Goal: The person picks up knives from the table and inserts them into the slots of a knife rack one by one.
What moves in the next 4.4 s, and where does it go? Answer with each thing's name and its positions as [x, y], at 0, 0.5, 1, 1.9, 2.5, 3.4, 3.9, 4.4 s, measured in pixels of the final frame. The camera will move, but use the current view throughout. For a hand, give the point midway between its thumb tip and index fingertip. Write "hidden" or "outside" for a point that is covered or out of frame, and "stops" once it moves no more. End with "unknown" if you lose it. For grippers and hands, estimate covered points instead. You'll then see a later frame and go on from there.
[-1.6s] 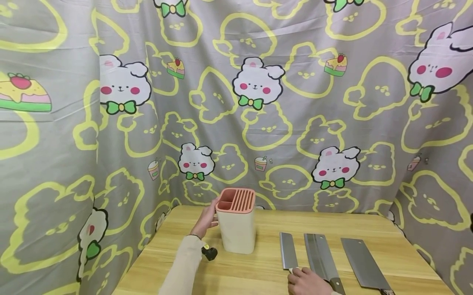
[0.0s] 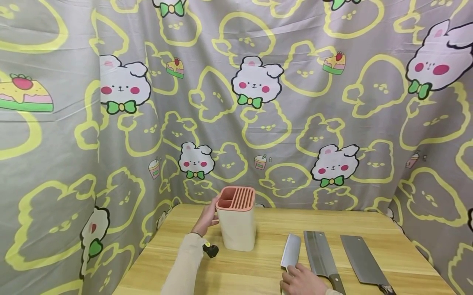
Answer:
white-handled knife: [290, 257] [292, 257] [291, 256] [290, 253] [286, 256] [284, 253] [287, 246] [289, 246]
right hand: [286, 294] [282, 294] [280, 291] [284, 278] [286, 270] [287, 260] [287, 253] [287, 251]

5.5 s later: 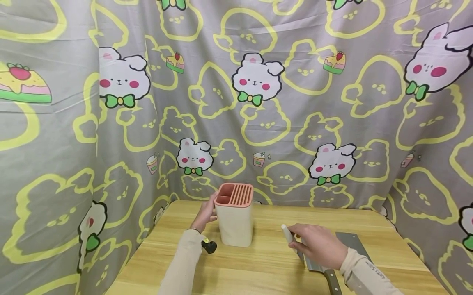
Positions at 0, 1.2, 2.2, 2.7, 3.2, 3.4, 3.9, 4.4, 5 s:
white-handled knife: [295, 245] [292, 248] [293, 226] [291, 211] [287, 205] [286, 202] [282, 195] [275, 188] [268, 180]
right hand: [287, 243] [288, 239] [293, 214] [291, 200] [288, 194] [286, 191] [282, 183] [276, 176] [268, 167]

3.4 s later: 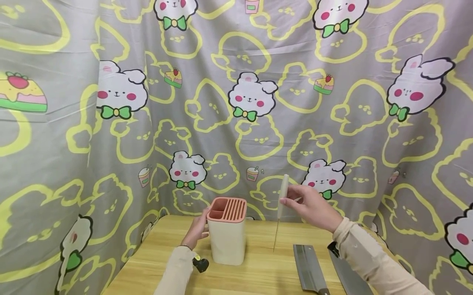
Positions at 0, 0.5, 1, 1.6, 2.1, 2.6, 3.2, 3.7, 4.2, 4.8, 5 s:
white-handled knife: [280, 213] [276, 207] [270, 199] [262, 191] [257, 184] [251, 180] [244, 178] [240, 177] [235, 177] [232, 179] [231, 180]
right hand: [280, 202] [276, 194] [270, 187] [262, 178] [258, 171] [250, 167] [243, 164] [239, 164] [234, 164] [230, 166] [228, 167]

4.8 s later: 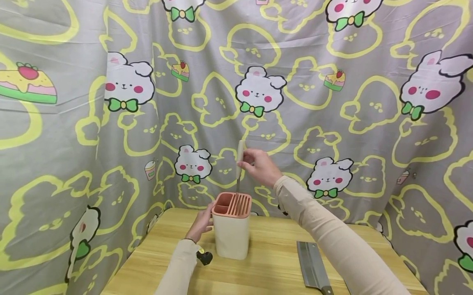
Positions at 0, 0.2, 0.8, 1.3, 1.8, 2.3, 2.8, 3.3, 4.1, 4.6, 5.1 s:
white-handled knife: [239, 176] [238, 177] [234, 178] [232, 183] [231, 187] [230, 193] [229, 200] [230, 201] [232, 194] stops
right hand: [237, 162] [235, 164] [231, 165] [230, 171] [229, 176] [229, 186] [228, 196] [230, 197] [256, 193] [286, 210] [313, 234]

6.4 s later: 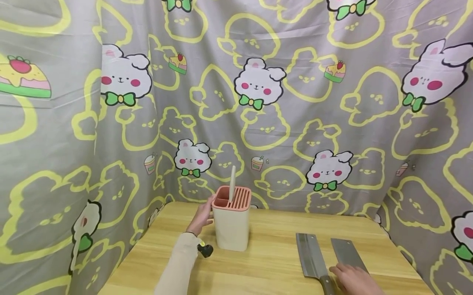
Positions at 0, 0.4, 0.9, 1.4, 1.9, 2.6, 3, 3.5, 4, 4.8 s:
right hand: [335, 284] [333, 292] outside outside outside outside outside outside outside outside

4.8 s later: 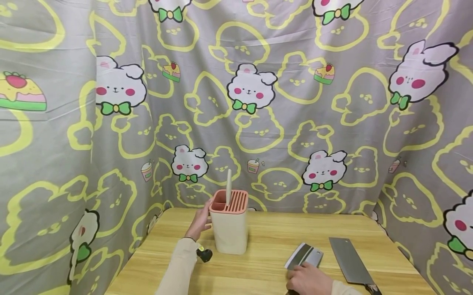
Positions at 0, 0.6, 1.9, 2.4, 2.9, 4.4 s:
cleaver with brown wooden handle: [302, 260] [299, 255] [296, 264] [287, 258] [283, 250] [286, 236]
right hand: outside [294, 291] [289, 266] [287, 246] [283, 227] [286, 214]

